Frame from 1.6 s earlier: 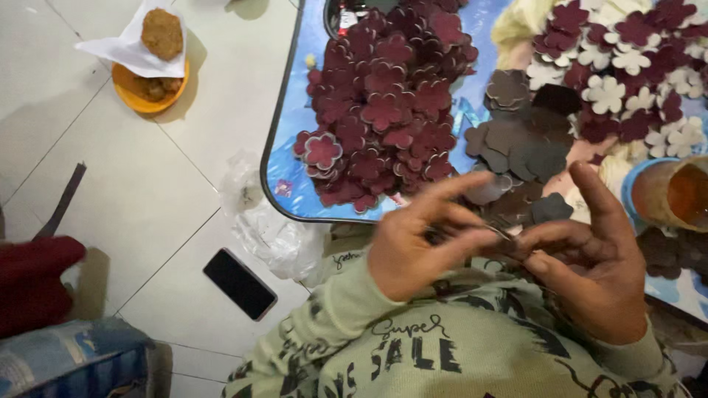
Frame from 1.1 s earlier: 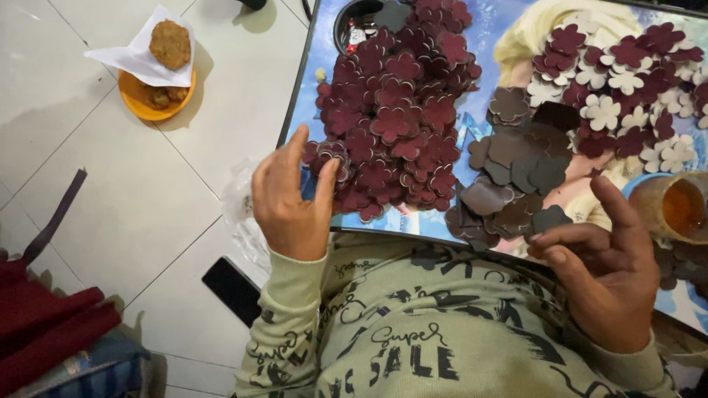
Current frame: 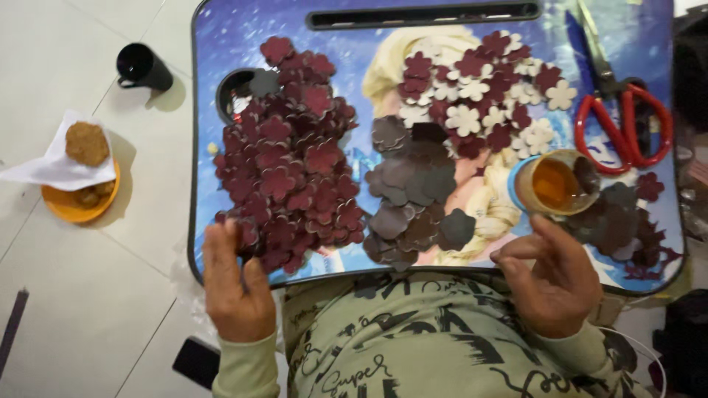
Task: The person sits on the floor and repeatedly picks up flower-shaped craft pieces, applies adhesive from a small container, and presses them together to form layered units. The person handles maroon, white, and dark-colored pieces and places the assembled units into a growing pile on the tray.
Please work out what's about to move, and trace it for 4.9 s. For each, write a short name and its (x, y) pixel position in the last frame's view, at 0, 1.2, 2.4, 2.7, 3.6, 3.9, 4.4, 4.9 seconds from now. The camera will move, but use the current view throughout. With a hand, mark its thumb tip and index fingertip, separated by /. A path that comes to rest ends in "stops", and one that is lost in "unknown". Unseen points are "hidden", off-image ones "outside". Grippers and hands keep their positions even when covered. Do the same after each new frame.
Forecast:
maroon flower cutout with white back: hidden hidden hidden (471, 160) (456, 238) (455, 242) (454, 247) (449, 301)
left hand: (252, 256)/(224, 226) (464, 169)/(467, 146) (478, 175)/(474, 152) (470, 163)/(470, 143) (439, 232)/(413, 173) (440, 235)/(413, 176) (434, 240)/(408, 183) (437, 288)/(430, 270)
right hand: (509, 259)/(541, 216) (503, 232)/(539, 196) (541, 265)/(556, 231) (525, 254)/(547, 230) (485, 259)/(461, 239) (489, 256)/(465, 238) (504, 258)/(500, 248) (468, 308)/(486, 274)

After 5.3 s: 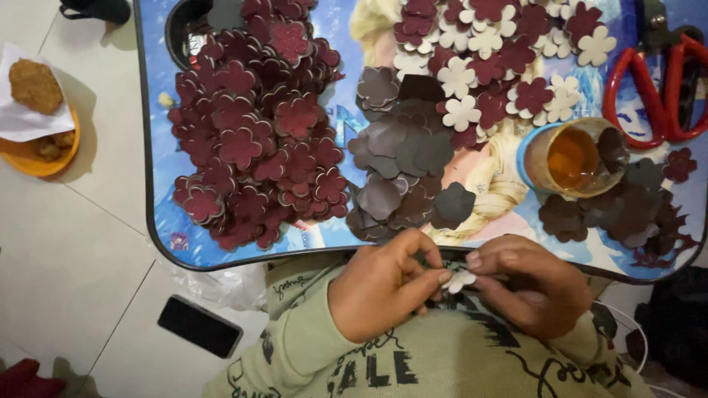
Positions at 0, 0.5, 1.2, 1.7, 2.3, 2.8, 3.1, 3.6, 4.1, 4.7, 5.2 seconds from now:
maroon flower cutout with white back: (458, 280) (475, 270) (465, 271) (461, 251) (428, 246) (425, 249) (424, 251) (424, 247) (420, 238) (414, 240) (414, 241)
dark brown flower cutout: hidden hidden hidden (420, 209) (422, 236) (423, 244) (422, 248) (423, 243) (419, 235) (414, 237) (414, 238)
left hand: (442, 282)/(429, 269) (466, 225)/(455, 225) (464, 216)/(465, 206) (402, 210)/(414, 174) (401, 239)/(408, 184) (397, 244)/(398, 178) (387, 248)/(391, 175) (412, 253)/(388, 177) (403, 237)/(378, 168) (414, 245)/(373, 166) (414, 245)/(373, 166)
right hand: (477, 282)/(507, 249) (492, 276)/(528, 242) (487, 280)/(512, 242) (486, 256)/(506, 197) (451, 245)/(456, 178) (446, 248)/(447, 177) (442, 247)/(444, 177) (440, 247)/(444, 175) (452, 237)/(459, 174) (451, 234)/(449, 178) (446, 243)/(450, 177)

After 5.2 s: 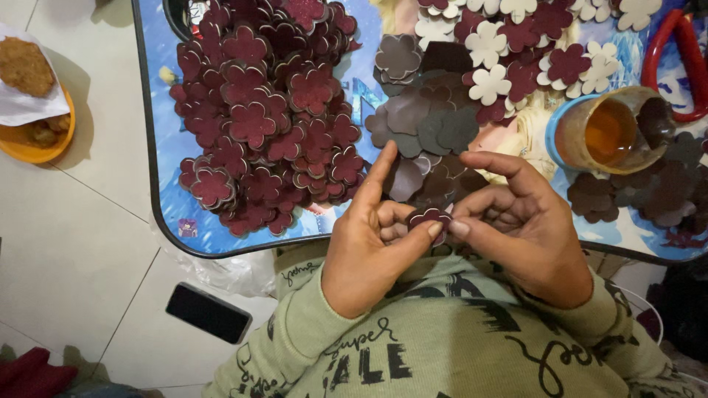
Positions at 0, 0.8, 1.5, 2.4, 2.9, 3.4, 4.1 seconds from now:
maroon flower cutout with white back: (429, 224) (438, 221) (444, 229) (455, 218) (459, 214) (289, 210) hidden
dark brown flower cutout: (429, 221) (438, 217) hidden (455, 214) (461, 208) hidden hidden
left hand: (430, 229)/(385, 147) (444, 241)/(401, 149) (449, 251)/(420, 146) (440, 226)/(395, 136) (449, 228)/(402, 136) (284, 205)/(225, 157) (277, 190)/(230, 158)
right hand: (463, 227)/(467, 158) (470, 222)/(481, 157) (459, 229)/(467, 155) (472, 219)/(483, 143) (468, 227)/(480, 141) (478, 234)/(514, 119) (479, 225)/(510, 125)

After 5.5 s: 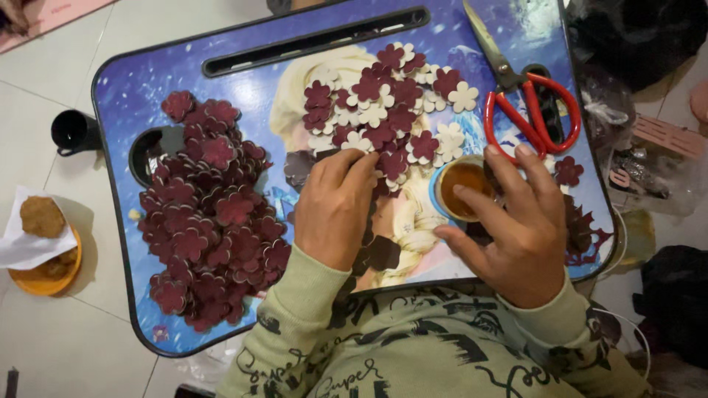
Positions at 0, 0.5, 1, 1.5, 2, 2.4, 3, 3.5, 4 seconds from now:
maroon flower cutout with white back: (357, 145) (390, 229) (406, 254) (405, 266) (401, 260) (408, 274) (420, 309) (444, 289) (437, 291)
left hand: (374, 181)/(372, 155) (376, 234)/(370, 200) (391, 260)/(368, 198) (391, 264)/(363, 199) (390, 259)/(357, 196) (392, 275)/(380, 217) (398, 311)/(391, 299) (359, 270)/(345, 257) (379, 210)/(370, 187)
right hand: (438, 228)/(464, 191) (447, 258)/(482, 217) (450, 274)/(425, 263) (438, 268)/(414, 257) (435, 273)/(411, 258) (432, 272)/(431, 250) (449, 312)/(453, 267) (469, 287)/(472, 250) (461, 291)/(464, 252)

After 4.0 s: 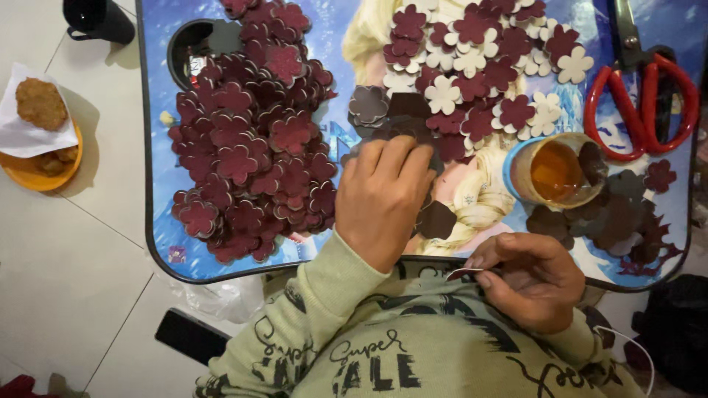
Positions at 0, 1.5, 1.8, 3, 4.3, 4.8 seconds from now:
maroon flower cutout with white back: (465, 272) (417, 292) (415, 290) (412, 301) (412, 282) (417, 267)
dark brown flower cutout: hidden (412, 283) (410, 286) (410, 298) (409, 278) (417, 263)
left hand: (429, 176)/(429, 148) (397, 277)/(391, 218) (396, 272)/(395, 218) (404, 291)/(386, 214) (401, 286)/(379, 205) (399, 280)/(363, 195)
right hand: (486, 277)/(505, 239) (443, 289)/(425, 225) (442, 287)/(427, 220) (431, 295)/(413, 226) (429, 284)/(422, 215) (438, 268)/(434, 200)

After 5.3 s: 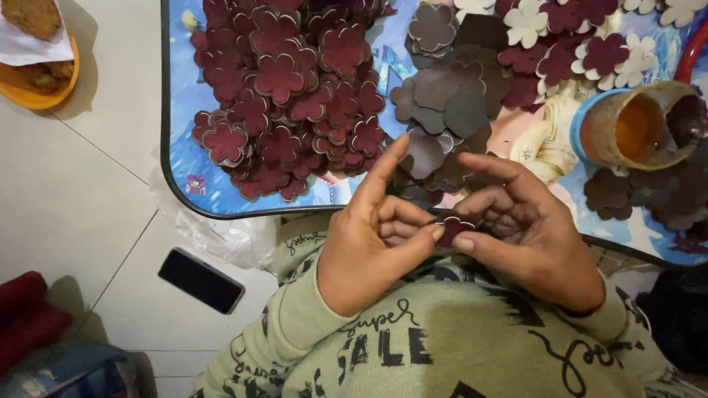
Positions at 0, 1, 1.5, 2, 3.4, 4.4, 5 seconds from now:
maroon flower cutout with white back: (454, 230) (457, 229) (444, 229) (442, 206) (448, 218) (417, 202) (249, 134)
dark brown flower cutout: (454, 226) (457, 225) (443, 226) (441, 202) (448, 214) (417, 202) hidden
left hand: (435, 234)/(399, 138) (448, 238)/(419, 139) (450, 241)/(443, 154) (443, 218)/(426, 141) (430, 225)/(420, 152) (400, 204)/(385, 136) (232, 128)/(192, 96)
right hand: (465, 244)/(466, 160) (469, 241)/(475, 154) (467, 234)/(493, 136) (469, 229)/(488, 136) (466, 217)/(483, 127) (465, 231)/(475, 127) (478, 206)/(496, 122)

